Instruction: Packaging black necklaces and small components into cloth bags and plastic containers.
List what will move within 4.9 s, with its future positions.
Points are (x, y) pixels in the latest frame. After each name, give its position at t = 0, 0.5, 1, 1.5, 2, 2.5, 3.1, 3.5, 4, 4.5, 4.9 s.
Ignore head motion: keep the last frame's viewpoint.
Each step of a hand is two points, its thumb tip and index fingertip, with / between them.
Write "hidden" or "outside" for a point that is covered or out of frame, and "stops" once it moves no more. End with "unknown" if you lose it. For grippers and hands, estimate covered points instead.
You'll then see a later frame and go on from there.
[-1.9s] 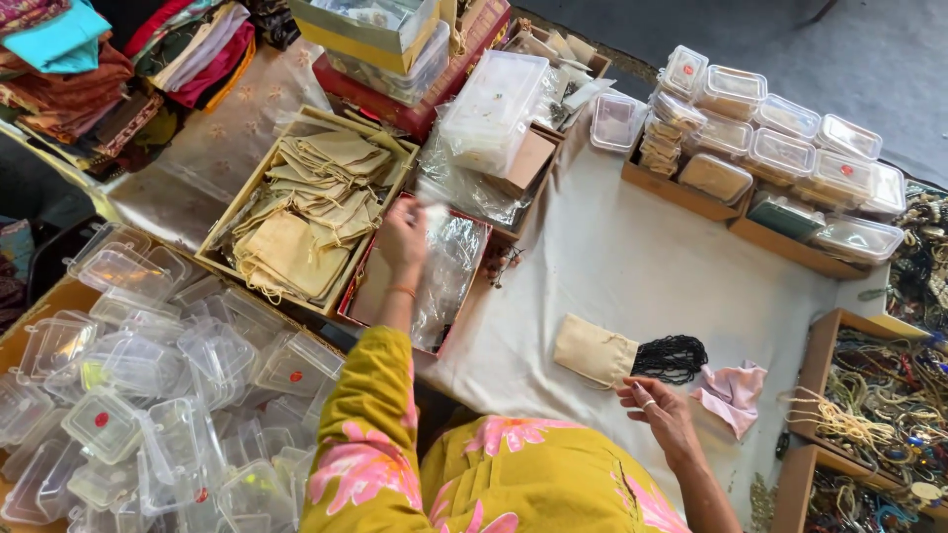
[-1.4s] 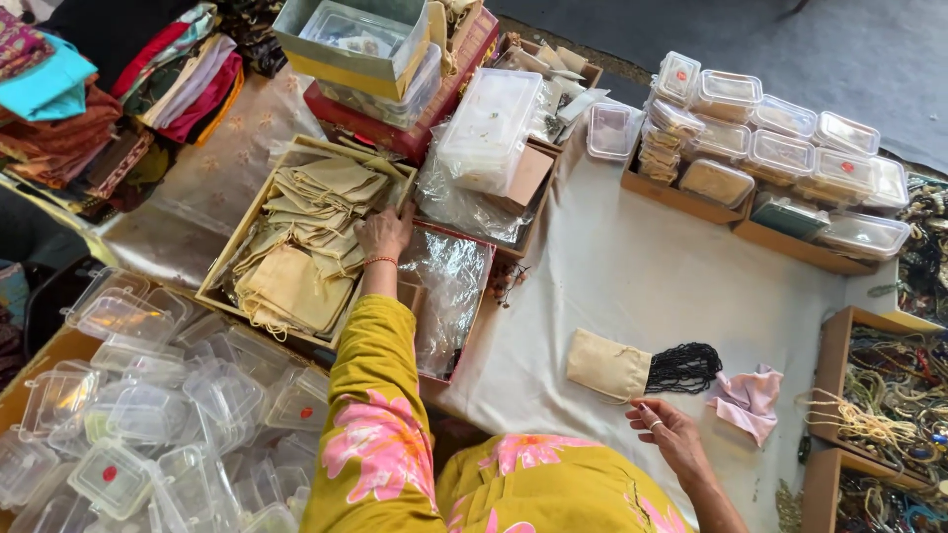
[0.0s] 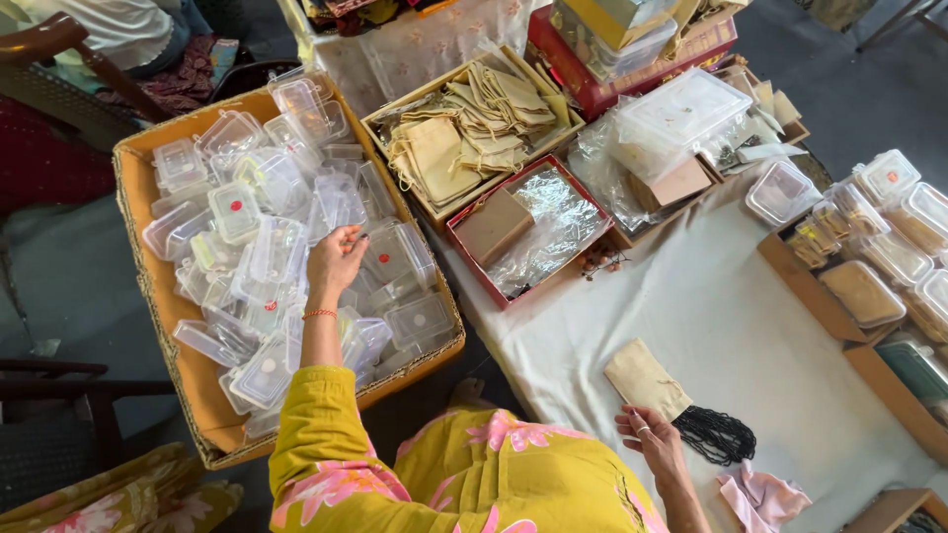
left hand: (367, 240)/(358, 228) (354, 266)/(347, 254) (370, 259)/(345, 245) (376, 262)/(352, 247) (343, 252)/(324, 236) (268, 260)/(253, 251) (273, 238)/(264, 231) (275, 243)/(261, 236) (287, 260)/(260, 249) (393, 314)/(377, 299) (379, 335)/(383, 311)
right hand: (634, 412)/(622, 407) (634, 415)/(626, 412) (635, 413)/(627, 413) (636, 415)/(627, 415) (635, 418)/(626, 418) (633, 424)/(622, 423) (625, 428)/(618, 426) (653, 416)/(683, 406) (664, 403)/(676, 398) stops

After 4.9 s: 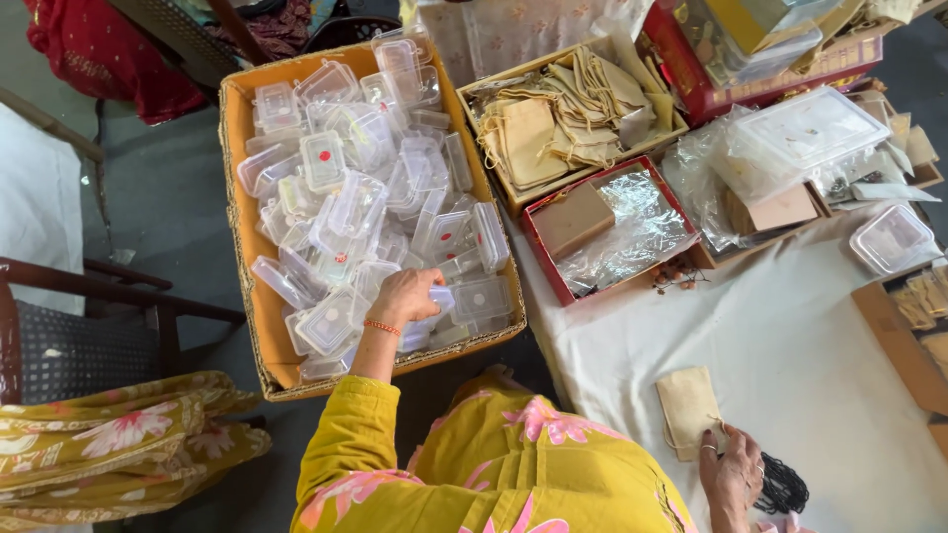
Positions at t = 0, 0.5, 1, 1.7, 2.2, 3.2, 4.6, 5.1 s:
beige cloth drawstring pouch: (689, 412) (689, 412) (689, 412) (689, 412) (689, 412) (689, 412) (720, 502) (721, 480)
clear hinged container with red sticker: (481, 301) (481, 301) (481, 301) (479, 311) (467, 310) (621, 366) (703, 414) (703, 414)
bundle of black necklaces: (781, 484) (778, 487) (781, 492) (778, 499) (764, 497) outside outside outside
left hand: (430, 308)/(437, 285) (428, 287)/(424, 262) (470, 290)/(464, 276) (472, 311)/(468, 282) (463, 309)/(461, 278) (600, 364)/(595, 333) (692, 466)/(717, 443) (707, 463)/(719, 456)
right hand: (707, 435)/(728, 427) (705, 437)/(726, 429) (707, 440)/(729, 431) (703, 444)/(724, 436) (735, 501)/(751, 487) outside (753, 515)/(746, 500) (737, 504)/(737, 492)

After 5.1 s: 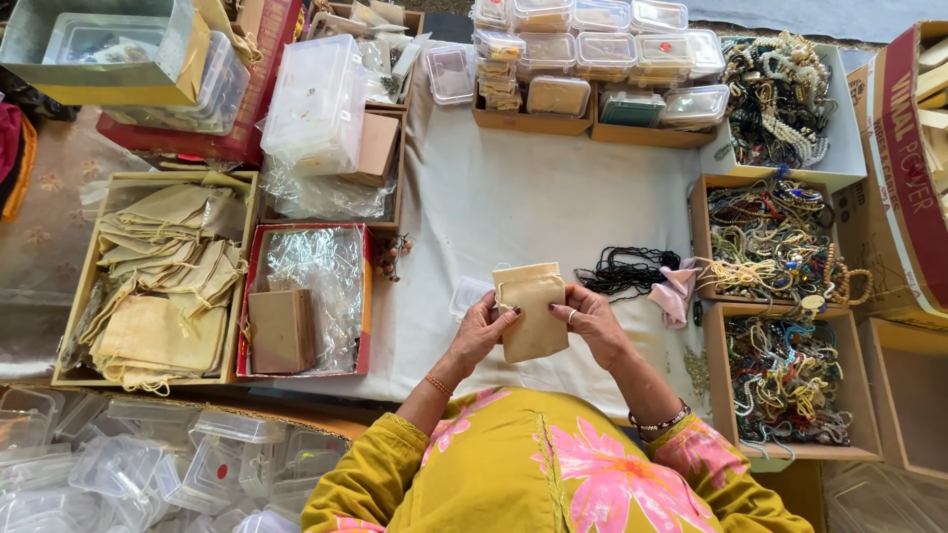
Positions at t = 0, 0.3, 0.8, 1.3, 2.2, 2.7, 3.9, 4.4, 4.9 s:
beige cloth drawstring pouch: (530, 311) (537, 332) (519, 322) (552, 292) (545, 316) (547, 302) (580, 294) (581, 269) (523, 311)
clear hinged container with red sticker: (472, 296) (472, 296) (472, 296) (485, 303) (511, 289) (513, 290) (546, 289) (512, 291) (525, 290)
left hand: (517, 311)/(519, 295) (519, 318)/(525, 309) (501, 316)/(504, 316) (470, 317)/(479, 282) (512, 303)/(497, 281) (518, 306)/(513, 294) (505, 310)/(491, 294) (492, 304)/(489, 271) (496, 291)/(498, 271)
right hand: (554, 306)/(548, 298) (558, 318)/(553, 313) (560, 336)/(531, 322) (560, 311)/(559, 297) (551, 325)/(546, 311) (534, 324)/(536, 303) (585, 285)/(581, 282) (593, 283)/(584, 257) (538, 311)/(530, 298)

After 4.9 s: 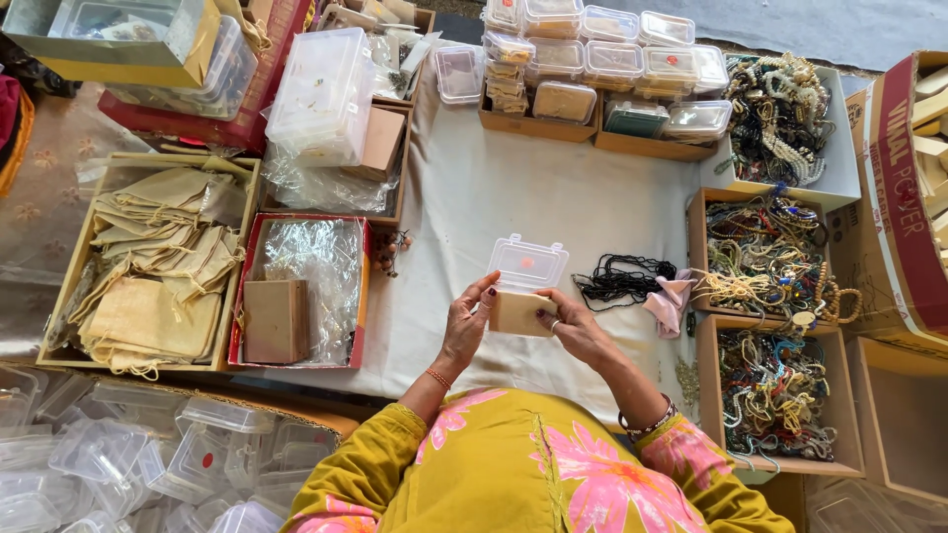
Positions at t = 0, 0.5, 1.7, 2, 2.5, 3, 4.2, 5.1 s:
beige cloth drawstring pouch: (521, 314) (525, 312) (525, 306) (517, 310) (515, 320) (516, 323) (541, 321) (528, 325)
clear hinged container with red sticker: (524, 293) (529, 291) (494, 275) (494, 275) (494, 275) (494, 275) (453, 261) (449, 259)
left hand: (495, 293)/(498, 273) (512, 309)/(504, 272) (501, 310)/(509, 280) (497, 302)/(502, 298) (505, 304)/(512, 303) (507, 306)/(515, 303) (473, 290)/(466, 274) (527, 296)/(525, 297)
right hand: (536, 314)/(529, 301) (543, 316)/(538, 296) (553, 314)/(553, 302) (570, 300)/(568, 281) (557, 308)/(555, 304) (553, 309)/(551, 295) (571, 314)/(565, 305) (560, 318)/(553, 310)

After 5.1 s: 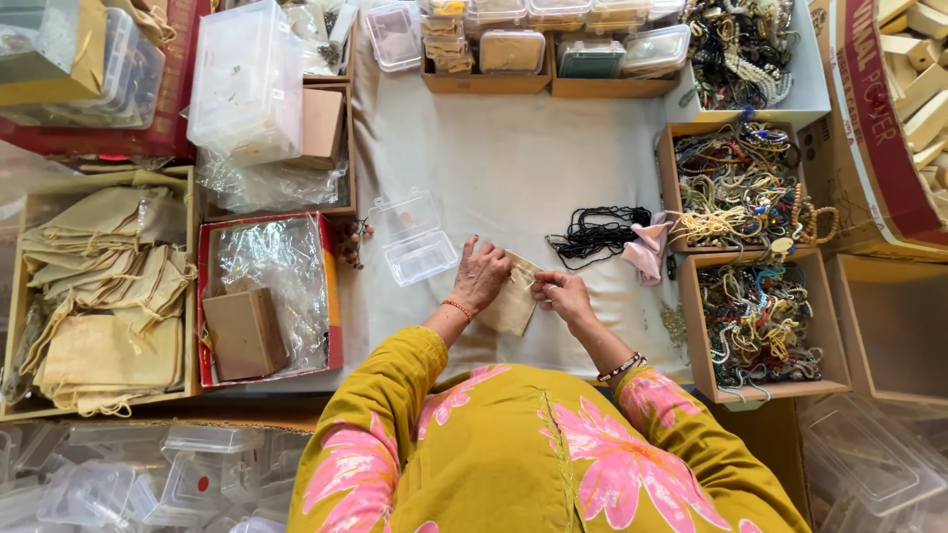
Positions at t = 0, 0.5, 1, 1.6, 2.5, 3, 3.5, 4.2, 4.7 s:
beige cloth drawstring pouch: (511, 296) (511, 295) (510, 302) (507, 308) (512, 302) (561, 277) (538, 258) (566, 288) (565, 291)
clear hinged container with red sticker: (416, 249) (416, 249) (416, 249) (416, 249) (416, 249) (420, 239) (457, 255) (475, 265) (478, 269)
left hand: (505, 268)/(503, 269) (508, 268)/(505, 235) (493, 274)/(496, 270) (480, 315)/(482, 311) (495, 310)/(498, 299) (403, 255)/(383, 237) (433, 288)/(432, 246) (468, 298)/(443, 260) (465, 302)/(447, 262)
right hand: (543, 283)/(535, 276) (533, 286)/(552, 265) (533, 283)/(541, 277) (530, 328)/(522, 316) (526, 319)/(523, 304) (579, 285)/(581, 275) (558, 265)/(558, 254) (584, 291)/(577, 292) (585, 294)/(577, 293)

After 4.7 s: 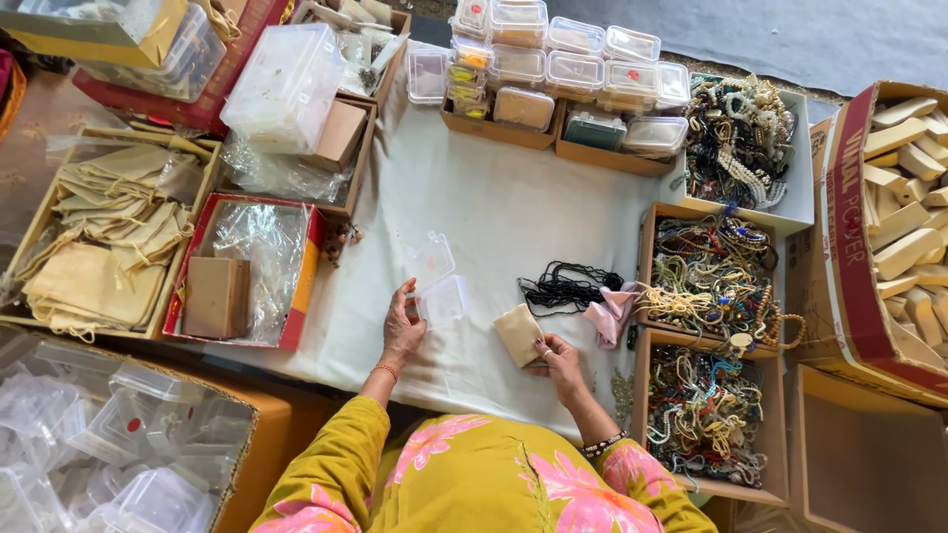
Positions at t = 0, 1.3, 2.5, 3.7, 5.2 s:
beige cloth drawstring pouch: (520, 335) (447, 314) (450, 316) (449, 317) (549, 116)
clear hinged container with red sticker: (440, 292) (452, 300) (455, 304) (449, 316) (550, 113)
left hand: (422, 319)/(413, 278) (423, 298)/(426, 276) (432, 286)/(427, 264) (430, 323)/(425, 288) (415, 284)/(415, 261)
right hand: (537, 341)/(531, 339) (461, 308)/(464, 301) (483, 295)/(493, 298) (470, 325)/(483, 320) (575, 125)/(580, 121)

